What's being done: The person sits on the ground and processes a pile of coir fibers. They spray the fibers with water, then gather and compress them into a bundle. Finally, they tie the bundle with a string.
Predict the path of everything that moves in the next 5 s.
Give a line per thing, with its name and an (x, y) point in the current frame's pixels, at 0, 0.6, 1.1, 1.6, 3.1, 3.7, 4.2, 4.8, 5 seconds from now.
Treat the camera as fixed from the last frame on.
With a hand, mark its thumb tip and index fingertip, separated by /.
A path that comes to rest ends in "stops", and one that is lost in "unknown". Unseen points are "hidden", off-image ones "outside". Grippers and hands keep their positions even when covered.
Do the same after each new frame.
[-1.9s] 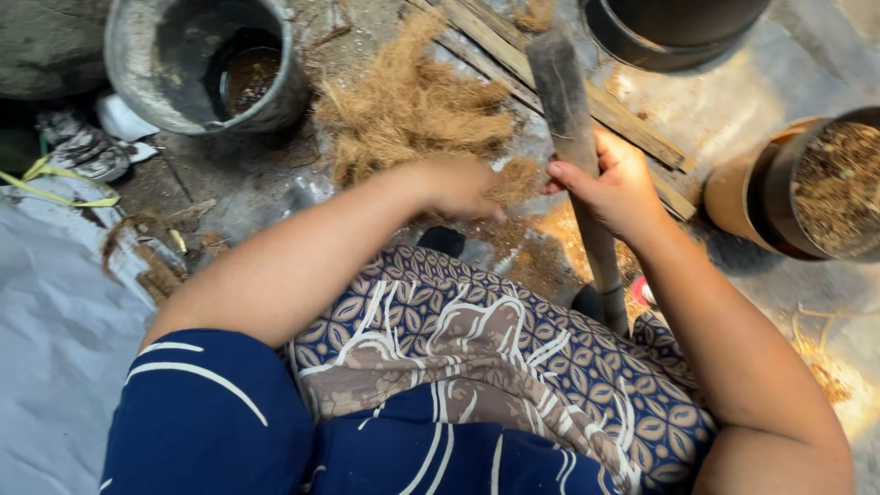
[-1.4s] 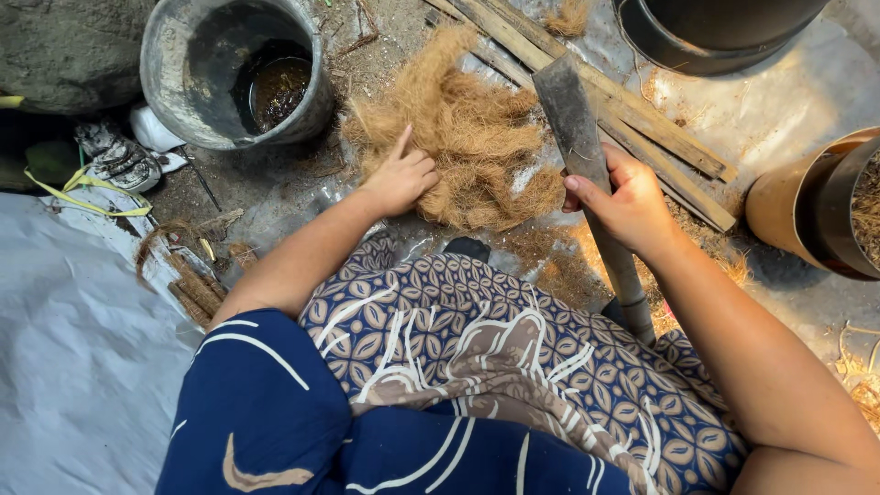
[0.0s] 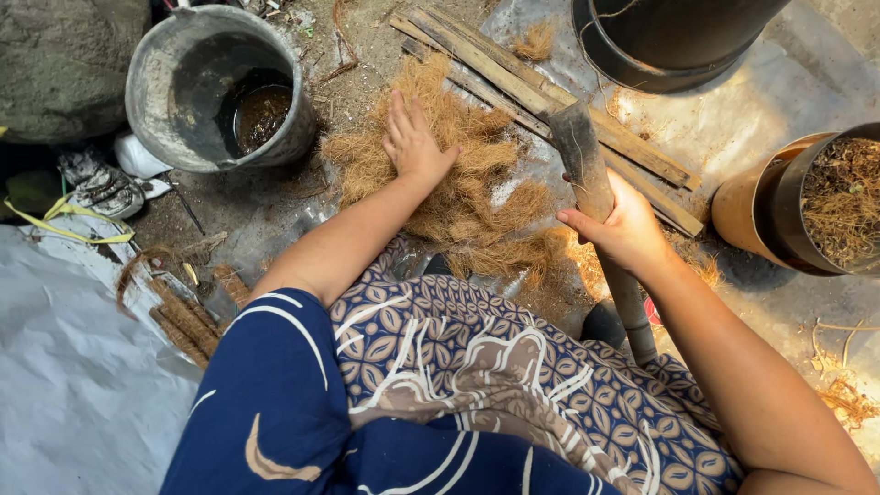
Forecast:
brown coir fiber bunch: (447, 172) (438, 146) (521, 178) (612, 194) (530, 213) (551, 238) (560, 237) (601, 233) (575, 241)
bamboo slat with dark tip: (609, 241) (616, 247) (622, 286) (695, 304) (678, 273) (657, 302) (684, 310) (721, 294) (676, 295)
left hand: (461, 150)/(412, 96) (424, 123)/(414, 112) (528, 212)/(524, 203) (620, 222)/(621, 191) (496, 217)/(497, 208) (522, 231)/(567, 193) (540, 190)/(547, 193) (545, 206)/(576, 121) (604, 244)/(612, 165)
right hand: (562, 217)/(572, 176) (568, 221)/(579, 197) (568, 248)/(590, 201) (643, 258)/(668, 219) (621, 234)/(639, 213) (601, 271)/(611, 191) (630, 263)/(643, 224) (667, 257)/(695, 212) (614, 255)/(644, 222)

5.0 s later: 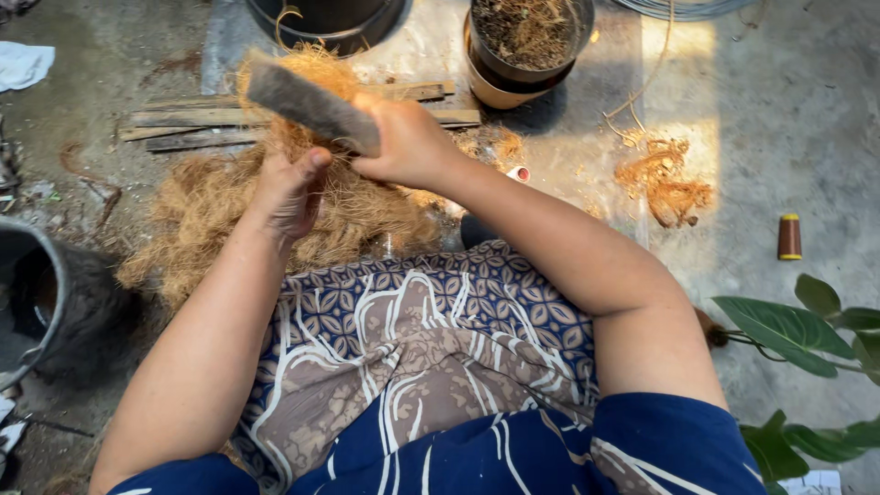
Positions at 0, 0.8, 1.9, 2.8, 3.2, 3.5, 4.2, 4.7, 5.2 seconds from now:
brown coir fiber bunch: (323, 172) (284, 188) (265, 215) (249, 213) (250, 210) (271, 205) (255, 213) (272, 204) (286, 204)
bamboo slat with dark tip: (399, 151) (378, 197) (395, 193) (418, 175) stops
clear spray bottle with white head: hidden (656, 290) (442, 190) (290, 246) (282, 263) (294, 250) (315, 241) (318, 210) (310, 216)
left hand: (329, 156)/(306, 102) (246, 158)/(248, 142) (289, 158)/(286, 164) (203, 254)/(177, 246) (243, 229)/(188, 253) (274, 243)/(252, 241) (232, 251)/(246, 243) (269, 244)/(233, 240) (322, 281)/(306, 253)
right hand: (358, 161)/(355, 123) (731, 197)/(730, 181) (454, 210)/(437, 190) (311, 262)/(307, 250) (306, 276)/(300, 263) (317, 263)/(314, 252) (333, 252)/(316, 237) (335, 215)/(333, 212) (326, 226)/(325, 216)

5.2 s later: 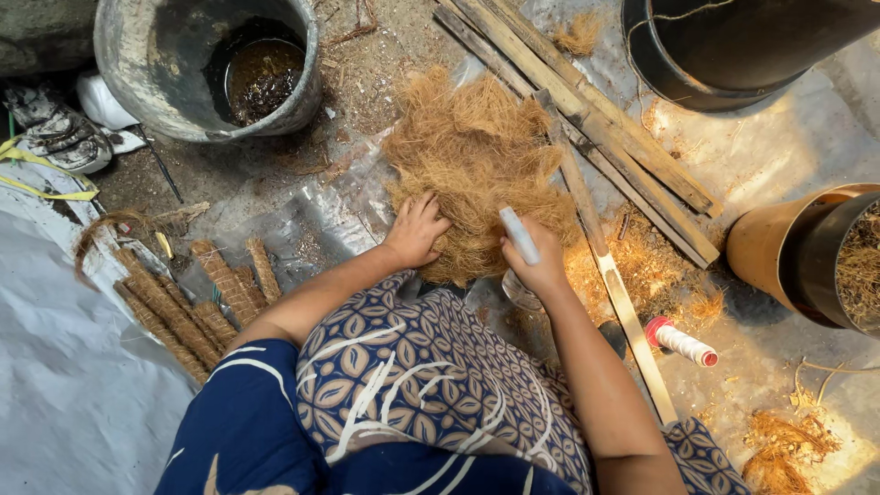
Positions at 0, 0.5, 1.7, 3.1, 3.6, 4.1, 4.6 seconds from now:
brown coir fiber bunch: (472, 168) (471, 172) (474, 162) (464, 156) (472, 162) (469, 149) (481, 162)
clear spray bottle with white head: (520, 253) (502, 274) (519, 267) (528, 302) (528, 306) (505, 275) (503, 260)
left hand: (436, 256)/(446, 223) (433, 242)/(431, 212) (441, 225)/(416, 178) (398, 174)/(374, 155) (402, 180)/(383, 153) (407, 192)/(391, 150) (448, 273)/(460, 224)
right hand: (501, 242)/(508, 231) (486, 270)/(492, 257) (504, 258)/(511, 243) (516, 302)/(522, 287) (519, 310)/(525, 291) (488, 266)/(493, 252) (488, 251)/(494, 238)

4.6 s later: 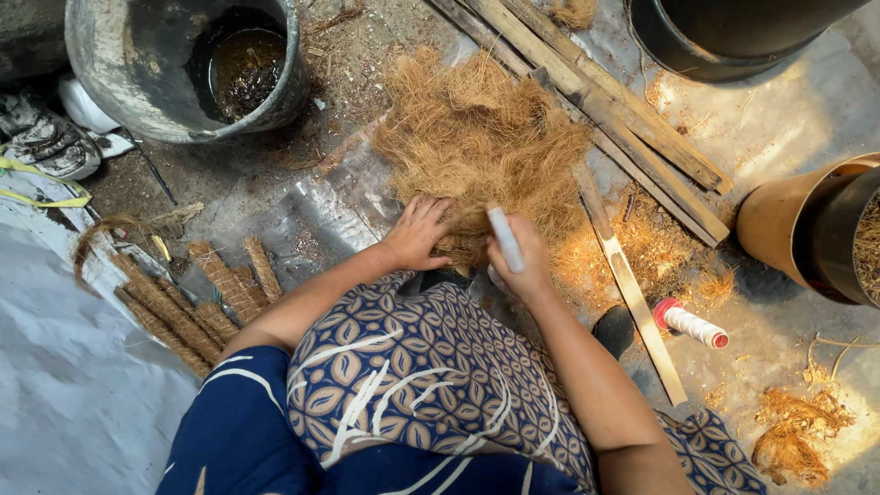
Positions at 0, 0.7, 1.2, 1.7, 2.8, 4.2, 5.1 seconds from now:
brown coir fiber bunch: (478, 148) (474, 155) (470, 146) (460, 148) stops
clear spray bottle with white head: (505, 249) (503, 272) (521, 279) (514, 294) (503, 277) (507, 282) (454, 267)
left hand: (449, 264)/(460, 213) (439, 238)/(443, 189) (436, 170)/(414, 149) (377, 133)/(366, 127) (338, 157)/(343, 153) (330, 161)/(339, 153) (357, 172)/(356, 170)
right hand: (489, 241)/(495, 227) (491, 272)/(495, 257) (503, 267)/(512, 256) (503, 292)/(505, 278) (489, 274)/(495, 260) (496, 280)/(499, 267) (445, 271)/(444, 252)

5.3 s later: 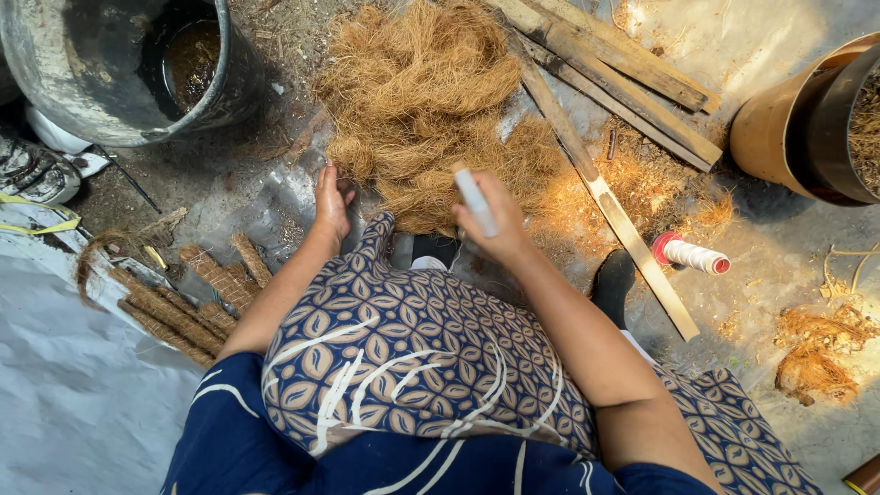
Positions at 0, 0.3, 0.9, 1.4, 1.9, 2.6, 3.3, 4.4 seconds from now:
brown coir fiber bunch: (424, 110) (424, 110) (424, 110) (424, 110) (425, 113) (434, 101) (433, 119) (438, 127)
clear spray bottle with white head: (476, 208) (517, 214) (551, 245) (667, 187) (687, 185) (687, 185) (687, 185) (567, 197)
left hand: (329, 152)/(330, 150) (319, 146)/(324, 146) (299, 145)/(309, 137) (421, 184)/(414, 151) (451, 229)/(444, 165) (380, 127)/(364, 107) (391, 127)/(365, 100) (324, 135)/(309, 116)
right hand: (458, 209)/(464, 192) (499, 203)/(503, 193) (535, 242)/(539, 225) (650, 182)/(690, 157) (610, 186)/(643, 197) (497, 126)/(517, 74) (470, 132)/(501, 126) (562, 185)/(555, 154)

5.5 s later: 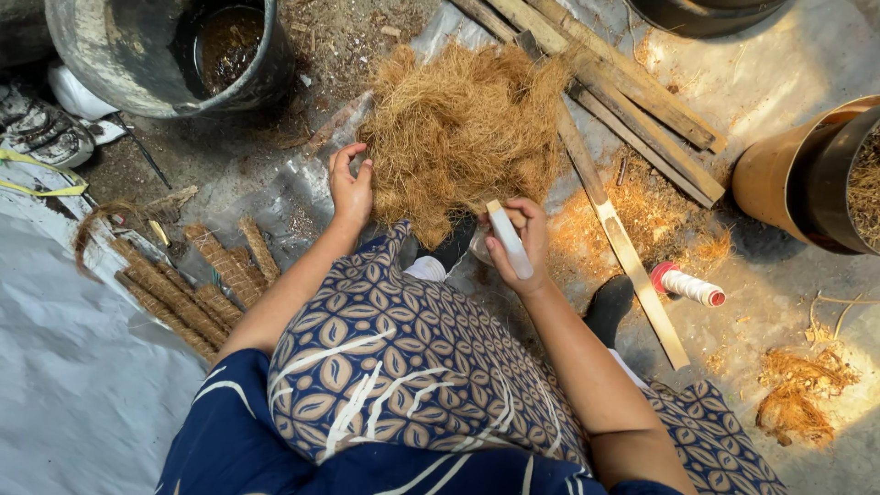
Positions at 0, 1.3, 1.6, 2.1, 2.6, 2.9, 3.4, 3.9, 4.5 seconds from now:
clear spray bottle with white head: (506, 247) (519, 265) (536, 226) (558, 199) (484, 237) (492, 258) (551, 272) (533, 234) (465, 245)
left hand: (370, 155)/(365, 141) (364, 159)/(362, 145) (361, 162)/(359, 149) (352, 166)/(348, 153) (344, 172)/(367, 188) (353, 163)/(374, 176) (351, 165)/(368, 172) (338, 165)/(358, 169) (345, 168)/(371, 171)
right hand: (489, 239)/(509, 204) (501, 238)/(520, 216) (527, 195)/(544, 185) (551, 150)/(564, 143) (463, 224)/(482, 196) (476, 241)/(494, 230) (542, 238)/(561, 234) (526, 211)/(542, 200) (450, 245)/(461, 215)

